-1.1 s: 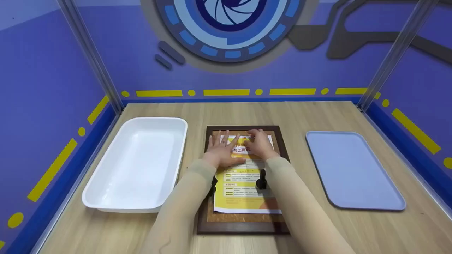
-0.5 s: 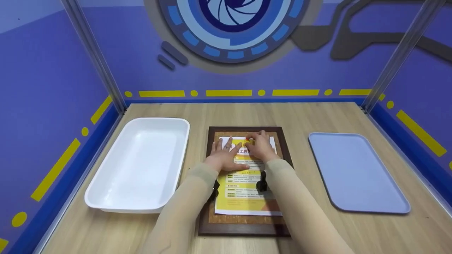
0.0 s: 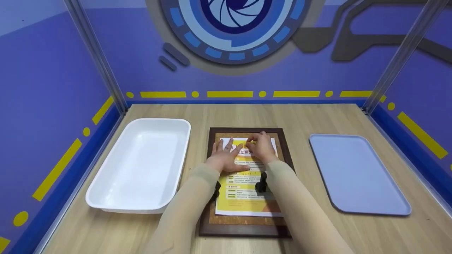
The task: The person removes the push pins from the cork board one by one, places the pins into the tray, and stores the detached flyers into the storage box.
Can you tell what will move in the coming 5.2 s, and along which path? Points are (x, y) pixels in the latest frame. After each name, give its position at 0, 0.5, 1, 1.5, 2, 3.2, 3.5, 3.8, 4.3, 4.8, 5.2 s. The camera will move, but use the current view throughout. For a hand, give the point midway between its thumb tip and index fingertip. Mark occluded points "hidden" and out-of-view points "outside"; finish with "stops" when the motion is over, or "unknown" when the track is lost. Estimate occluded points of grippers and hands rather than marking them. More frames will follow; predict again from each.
orange push pin: (246, 144) (255, 144) (271, 145) (300, 144) hidden hidden hidden (327, 162) stops
right hand: (250, 146) (257, 146) (274, 147) (304, 145) (328, 155) (314, 150) (295, 159) (289, 162) stops

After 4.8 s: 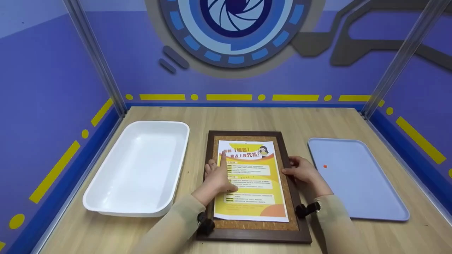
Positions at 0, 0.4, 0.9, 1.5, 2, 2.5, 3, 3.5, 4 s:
yellow printed flyer: (249, 179) (249, 178) (251, 177) (211, 152) (170, 152) (154, 161) (150, 166) (150, 170) (150, 171)
left hand: (233, 172) (231, 171) (228, 171) (184, 153) (146, 156) (131, 164) (129, 169) (130, 166) (157, 143)

